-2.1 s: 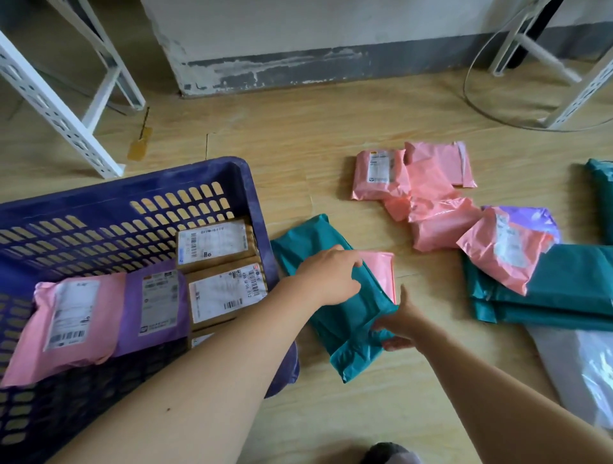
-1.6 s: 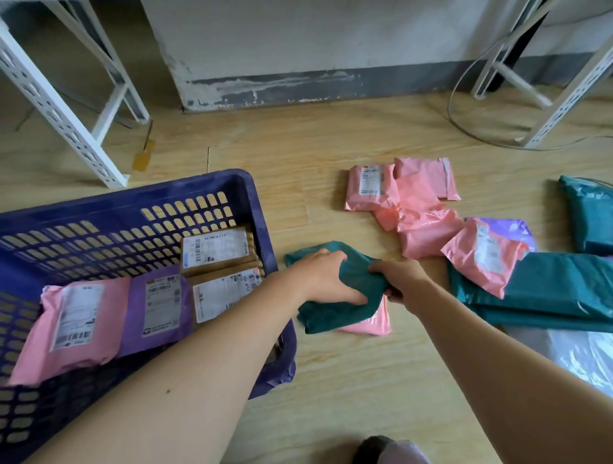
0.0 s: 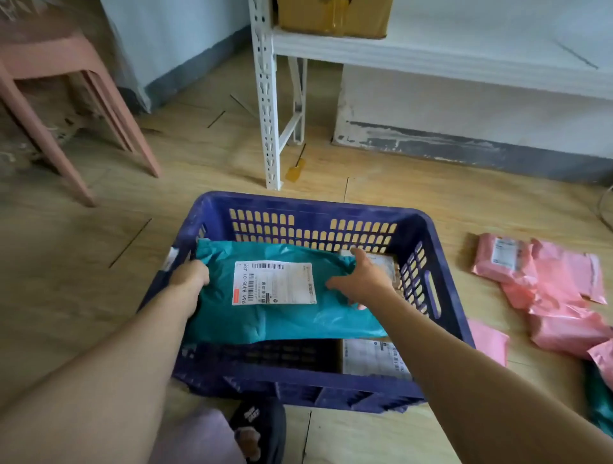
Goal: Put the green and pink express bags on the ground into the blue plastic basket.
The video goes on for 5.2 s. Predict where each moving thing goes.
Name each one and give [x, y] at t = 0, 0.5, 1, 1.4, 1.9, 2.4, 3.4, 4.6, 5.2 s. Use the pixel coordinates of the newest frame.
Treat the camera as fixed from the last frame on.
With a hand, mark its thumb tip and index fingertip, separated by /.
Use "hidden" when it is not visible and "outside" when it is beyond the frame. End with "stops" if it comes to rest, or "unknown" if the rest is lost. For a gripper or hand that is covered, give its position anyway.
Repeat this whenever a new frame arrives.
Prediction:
green express bag: [280, 292] [264, 334] [263, 332] [262, 339] [262, 346] [262, 330] stops
left hand: [197, 280]/[192, 276] [208, 316]/[200, 306] [209, 295]/[218, 281] [233, 353]/[231, 309] [230, 363]/[227, 313] [243, 308]/[244, 300] [481, 278]/[484, 275] [484, 341]/[486, 332] [487, 328]/[488, 322]
right hand: [330, 282]/[349, 251] [311, 325]/[315, 321] [319, 349]/[308, 326] [318, 387]/[319, 370] [305, 365]/[290, 331] [304, 322]/[299, 313] [517, 304]/[500, 294] [498, 382]/[497, 380] [485, 368]/[487, 375]

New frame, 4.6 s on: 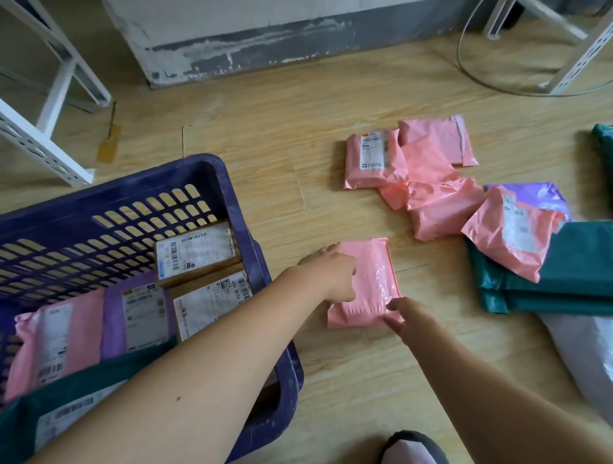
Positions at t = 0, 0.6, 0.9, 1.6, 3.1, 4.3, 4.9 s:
pink express bag: [364, 283] [348, 272] [352, 276] [192, 238] outside [44, 353] [41, 346]
left hand: [345, 285]/[352, 267] [340, 271]/[346, 259] [339, 262]/[348, 243] [128, 229]/[133, 226] outside [18, 431]/[32, 370] [25, 336]/[39, 307]
right hand: [387, 308]/[389, 301] [371, 299]/[374, 306] [377, 274]/[374, 275] [221, 134]/[207, 135] [38, 287]/[30, 305] [84, 390]/[40, 360] [63, 314]/[52, 293]

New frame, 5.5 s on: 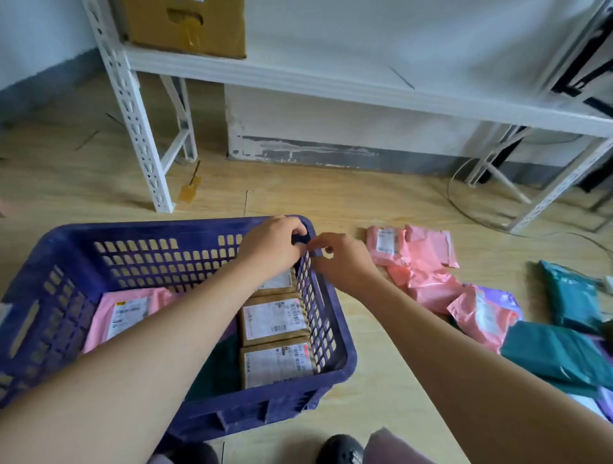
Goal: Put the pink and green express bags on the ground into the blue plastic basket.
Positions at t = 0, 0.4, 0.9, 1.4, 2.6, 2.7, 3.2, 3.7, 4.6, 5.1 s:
crumpled pink express bag: [483, 316] [483, 316] [483, 316] [483, 316] [489, 317] [487, 315] [457, 300] [419, 254] [296, 245] [221, 266]
left hand: [300, 238]/[306, 229] [390, 259]/[393, 249] [443, 283]/[446, 273] [452, 308]/[455, 296] [441, 330]/[429, 320] [445, 322]/[429, 315] [436, 277]/[440, 303] [393, 283]/[399, 276] [261, 242]/[264, 249] [174, 264]/[183, 278]
right hand: [318, 256]/[304, 244] [414, 271]/[400, 260] [497, 310]/[482, 302] [518, 342]/[502, 330] [476, 347]/[472, 332] [482, 343]/[475, 333] [474, 299]/[462, 314] [460, 280]/[449, 280] [336, 251]/[331, 264] [268, 266]/[258, 275]

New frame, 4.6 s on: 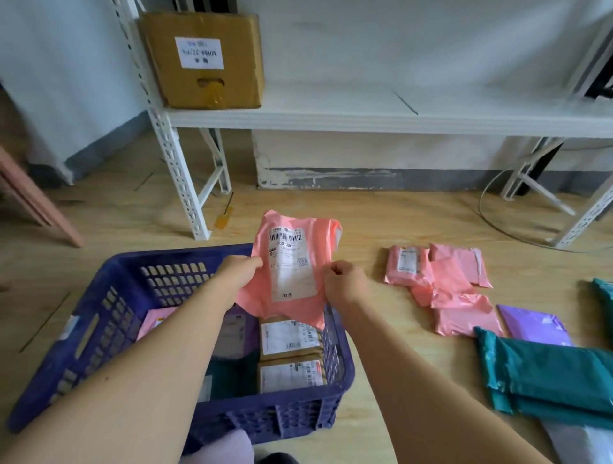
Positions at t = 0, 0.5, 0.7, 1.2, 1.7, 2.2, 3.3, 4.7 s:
crumpled pink express bag: [290, 266] [232, 287] [219, 307] [221, 330] [225, 330] [228, 334] stops
left hand: [261, 264]/[263, 271] [194, 285]/[202, 297] [186, 309]/[191, 304] [195, 330]/[195, 322] [216, 355]/[222, 329] [202, 331]/[218, 315] [421, 278]/[427, 277] [492, 358]/[501, 340]
right hand: [326, 271]/[320, 283] [271, 286]/[261, 294] [250, 308]/[247, 300] [246, 331]/[245, 296] [227, 361]/[231, 350] [247, 314]/[240, 313] [460, 316]/[445, 305] [564, 402]/[545, 387]

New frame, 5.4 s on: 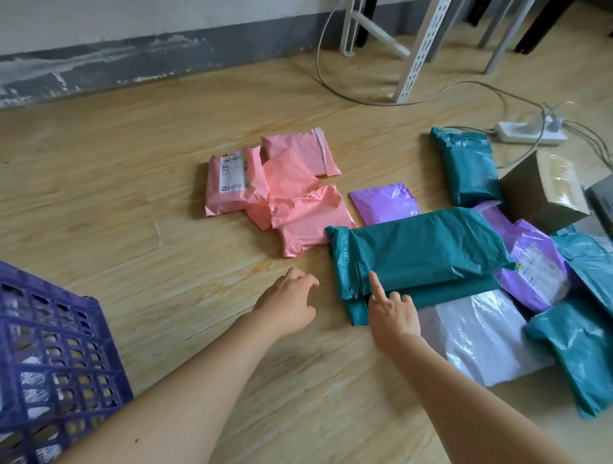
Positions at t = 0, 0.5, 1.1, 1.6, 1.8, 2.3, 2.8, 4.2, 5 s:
green express bag: [420, 251] [420, 251] [379, 283] [344, 251] [325, 231] [205, 251] [23, 272] outside outside
left hand: [311, 302]/[319, 277] [309, 325]/[305, 295] [297, 330]/[288, 273] [245, 324]/[257, 245] [198, 319]/[208, 257] outside unknown
right hand: [377, 314]/[367, 294] [375, 333]/[359, 295] [379, 345]/[362, 327] [334, 266]/[317, 246] [303, 238]/[288, 213] [142, 291]/[75, 151] outside outside outside

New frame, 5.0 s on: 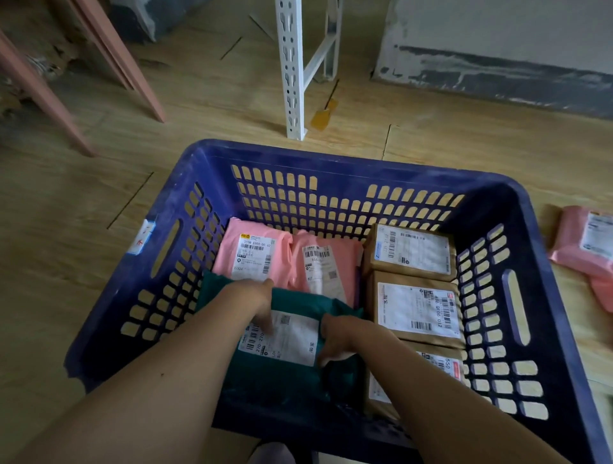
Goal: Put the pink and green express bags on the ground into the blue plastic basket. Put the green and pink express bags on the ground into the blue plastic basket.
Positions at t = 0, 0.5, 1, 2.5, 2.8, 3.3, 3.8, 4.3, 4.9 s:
green express bag: [280, 340] [274, 338] [295, 308] stops
flat green express bag: outside outside outside outside outside outside outside outside [562, 294]
left hand: [273, 334]/[267, 289] [278, 332]/[268, 278] [328, 288]/[325, 265] outside outside outside outside outside outside
right hand: [317, 364]/[323, 327] [323, 344]/[325, 329] [416, 288]/[395, 279] outside outside outside outside outside outside

